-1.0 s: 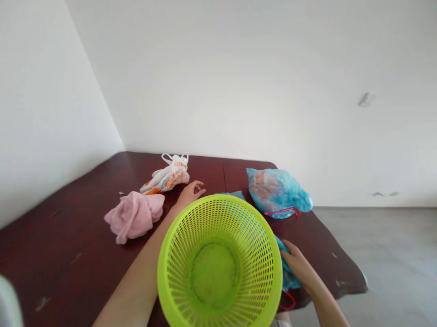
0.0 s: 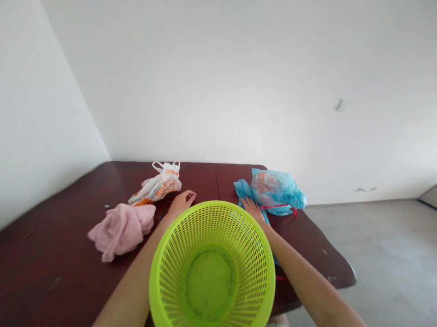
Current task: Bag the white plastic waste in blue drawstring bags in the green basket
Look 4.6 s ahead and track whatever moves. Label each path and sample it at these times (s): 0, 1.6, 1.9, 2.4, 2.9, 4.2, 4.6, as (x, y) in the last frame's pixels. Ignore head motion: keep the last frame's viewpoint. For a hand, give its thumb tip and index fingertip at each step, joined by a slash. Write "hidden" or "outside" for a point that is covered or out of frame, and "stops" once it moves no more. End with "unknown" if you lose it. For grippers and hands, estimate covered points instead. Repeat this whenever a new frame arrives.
empty blue drawstring bag: (262, 214) (260, 199) stops
blue bag with knotted red drawstring: (277, 192) (254, 163) (210, 193) (210, 192) (208, 187) (214, 182) (215, 182)
left hand: (196, 197)/(196, 197) (218, 166)/(218, 165) (222, 178)/(223, 160) (198, 178)/(198, 178) (206, 184)/(204, 185) (209, 178)/(209, 177) (210, 188)/(213, 182)
right hand: (243, 210)/(242, 200) (252, 131)/(246, 140) (214, 179)/(220, 170) (222, 171)/(226, 175) (217, 168)/(219, 177) (227, 170)/(225, 175) (225, 171)/(224, 174)

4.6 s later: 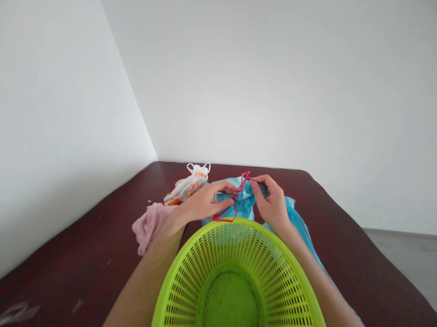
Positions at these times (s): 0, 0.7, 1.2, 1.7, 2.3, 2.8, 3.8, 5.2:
left hand: (234, 201)/(238, 193) (236, 192)/(235, 193) (235, 189)/(235, 190) (234, 186)/(233, 188) (238, 186)/(236, 190) (239, 188)/(238, 191) (240, 189)/(240, 191) (241, 194)/(236, 194)
right hand: (252, 181)/(251, 185) (245, 190)/(245, 192) (257, 184)/(241, 200) (246, 187)/(251, 177) (243, 192)/(243, 198) (242, 194)/(240, 191) (252, 188)/(253, 194) (241, 196)/(243, 196)

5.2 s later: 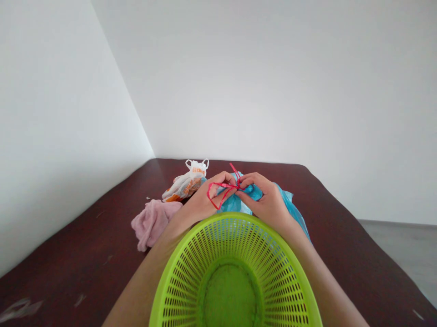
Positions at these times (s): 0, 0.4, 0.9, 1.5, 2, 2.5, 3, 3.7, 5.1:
left hand: (239, 189)/(233, 189) (234, 188)/(232, 190) (234, 186)/(235, 185) (230, 186)/(233, 189) (237, 192)/(234, 192) (236, 188)/(234, 190) (238, 194)/(239, 192) (236, 196)/(235, 199) (238, 192)/(237, 191)
right hand: (238, 192)/(241, 191) (244, 189)/(243, 190) (243, 185)/(244, 184) (242, 189)/(241, 177) (243, 191)/(241, 183) (241, 191)/(241, 188) (243, 195)/(243, 197) (241, 195)/(242, 203) (240, 193)/(239, 194)

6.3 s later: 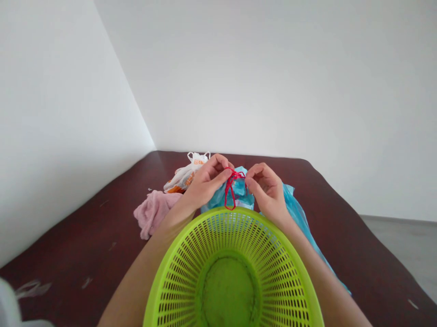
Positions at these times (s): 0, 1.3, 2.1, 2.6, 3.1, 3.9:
blue bag with knotted red drawstring: (231, 193) (232, 190) (228, 189) (231, 189) (232, 187) (239, 183)
left hand: (235, 170)/(227, 170) (192, 145)/(187, 163) (199, 148)/(195, 164) (180, 134)/(177, 158) (170, 133)/(179, 152) (248, 205)/(249, 197)
right hand: (246, 177)/(250, 183) (262, 178)/(270, 176) (236, 191)/(246, 199) (274, 165)/(275, 172) (278, 162)/(277, 167) (298, 170)/(278, 189)

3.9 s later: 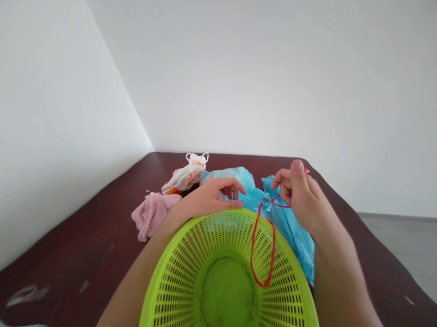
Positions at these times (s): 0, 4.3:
blue bag with knotted red drawstring: (236, 183) (218, 193)
left hand: (245, 205)/(246, 197) (201, 182)/(204, 182)
right hand: (292, 169)/(274, 189) (219, 198)/(218, 200)

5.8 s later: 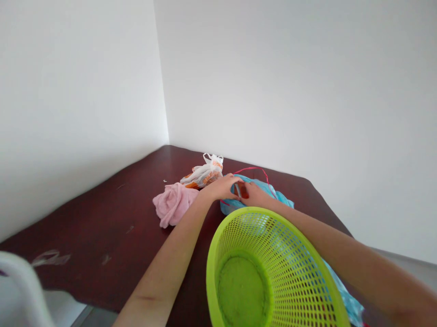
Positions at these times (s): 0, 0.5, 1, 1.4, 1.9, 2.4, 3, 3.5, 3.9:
blue bag with knotted red drawstring: (261, 193) (257, 192) (252, 199) (255, 191) (260, 190) (288, 174) (276, 178) (285, 191) (292, 201)
stuffed white and orange plastic bag: (242, 190) (242, 186) (242, 183) (273, 168) (310, 153) (240, 163) (236, 173) (221, 152) (215, 167)
left hand: (236, 200)/(242, 184) (233, 202)/(233, 195) (234, 203)/(232, 199) (231, 203)/(229, 198) (230, 189)/(231, 186) (227, 160)/(239, 163) (223, 167)/(226, 169) (207, 162)/(210, 147) (206, 172)/(209, 164)

